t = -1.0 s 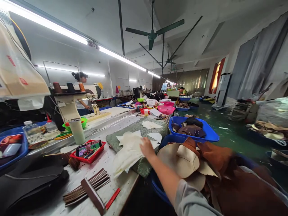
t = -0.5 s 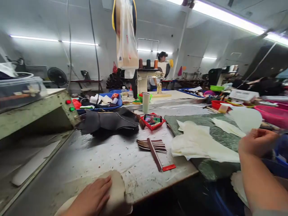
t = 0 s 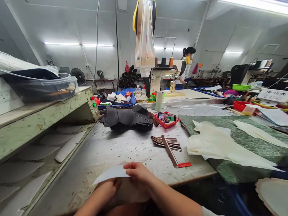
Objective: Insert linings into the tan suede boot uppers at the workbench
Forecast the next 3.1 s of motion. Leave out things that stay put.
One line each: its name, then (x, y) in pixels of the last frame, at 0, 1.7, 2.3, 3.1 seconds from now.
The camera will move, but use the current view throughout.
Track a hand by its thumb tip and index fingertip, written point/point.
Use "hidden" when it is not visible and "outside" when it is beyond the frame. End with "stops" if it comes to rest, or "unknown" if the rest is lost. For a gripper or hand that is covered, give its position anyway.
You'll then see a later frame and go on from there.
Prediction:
tan suede boot upper: (126, 192) (119, 200) (117, 203) (129, 198)
white rounded lining piece: (112, 173) (119, 183) (118, 185) (127, 183)
right hand: (122, 173)/(123, 168) (133, 187)/(128, 176) (133, 186)/(128, 176) (138, 163)/(137, 162)

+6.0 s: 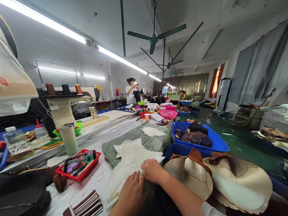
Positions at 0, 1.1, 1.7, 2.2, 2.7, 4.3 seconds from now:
white rounded lining piece: hidden (179, 119) (141, 147) (110, 170) (110, 170) hidden
white rounded lining piece: hidden hidden hidden hidden (165, 142) (171, 158)
left hand: (142, 195)/(143, 176) (151, 197)/(144, 174) unknown
right hand: (145, 172)/(143, 170) (180, 117)/(180, 118) (152, 167)/(145, 164) (148, 167)/(148, 169) (176, 130)/(178, 132) (191, 161)/(194, 162)

